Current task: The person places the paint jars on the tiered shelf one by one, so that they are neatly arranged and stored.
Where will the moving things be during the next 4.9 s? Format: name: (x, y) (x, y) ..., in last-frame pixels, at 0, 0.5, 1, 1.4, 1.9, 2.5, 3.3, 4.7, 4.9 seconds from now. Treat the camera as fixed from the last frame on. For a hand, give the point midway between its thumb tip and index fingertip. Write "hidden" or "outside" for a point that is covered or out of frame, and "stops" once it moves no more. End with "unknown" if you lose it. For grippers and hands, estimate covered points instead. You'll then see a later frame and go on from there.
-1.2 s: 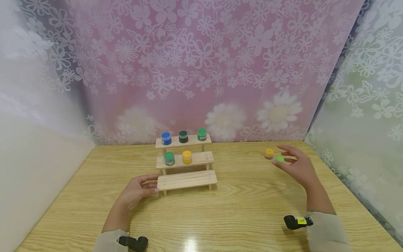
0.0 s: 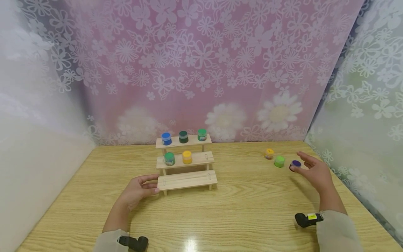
purple paint jar: (295, 166) (295, 166) (295, 166) (295, 166) (295, 165) (288, 161) (270, 160) (239, 160) (234, 160)
right hand: (297, 159) (297, 161) (298, 163) (298, 163) (297, 163) (292, 159) (272, 158) (242, 159) (238, 159)

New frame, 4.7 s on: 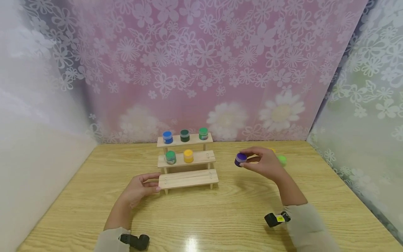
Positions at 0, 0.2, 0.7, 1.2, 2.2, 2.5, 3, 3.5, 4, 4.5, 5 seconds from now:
purple paint jar: (241, 160) (235, 159) (226, 157) (220, 154) (207, 151) stops
right hand: (244, 159) (239, 158) (230, 156) (224, 153) (210, 150) (211, 152) (211, 152) (216, 152) (225, 153) (238, 155) (250, 155)

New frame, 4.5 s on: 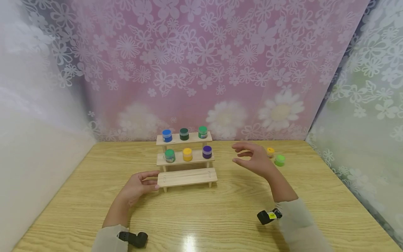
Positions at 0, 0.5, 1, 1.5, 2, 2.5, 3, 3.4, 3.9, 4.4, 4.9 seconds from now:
lime green paint jar: (280, 160) (280, 160) (280, 160) (280, 160) (280, 160) (280, 160) (280, 160) (280, 160) (280, 159) (276, 159) (271, 158)
right hand: (237, 154) (249, 154) (264, 155) (277, 156) (285, 157) (284, 157) (282, 158) (282, 158) (282, 158) (279, 157) (274, 156)

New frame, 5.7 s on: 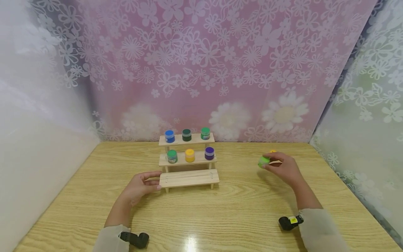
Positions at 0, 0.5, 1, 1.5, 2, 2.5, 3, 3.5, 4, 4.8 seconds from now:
lime green paint jar: (264, 162) (258, 164) (249, 164) (239, 166) (225, 167) (210, 171) (197, 173) (187, 176) (183, 178) (183, 177)
right hand: (266, 161) (261, 162) (252, 164) (242, 166) (228, 167) (213, 170) (200, 172) (189, 175) (185, 177) (190, 175)

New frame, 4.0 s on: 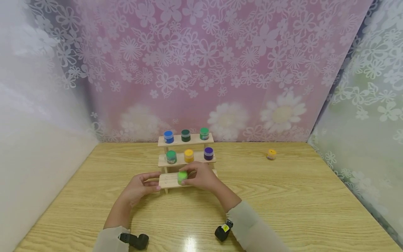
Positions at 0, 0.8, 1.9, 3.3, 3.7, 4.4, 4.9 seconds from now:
right hand: (185, 177) (190, 175) (210, 172) (239, 164) (247, 161) (260, 158) (267, 156)

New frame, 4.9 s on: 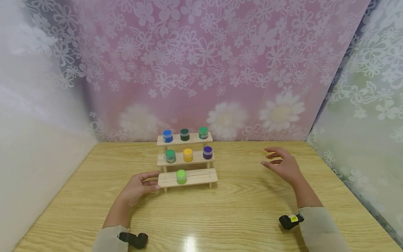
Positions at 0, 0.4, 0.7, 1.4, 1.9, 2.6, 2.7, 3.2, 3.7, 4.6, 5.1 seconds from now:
yellow paint jar: (270, 153) (270, 153) (270, 153) (270, 153) (270, 153) (270, 153) (270, 152) (268, 150) (265, 149) (259, 149) (254, 151)
right hand: (266, 155) (271, 155) (275, 154) (277, 152) (276, 153) (273, 151) (273, 151) (271, 149) (267, 148) (261, 150) (256, 151)

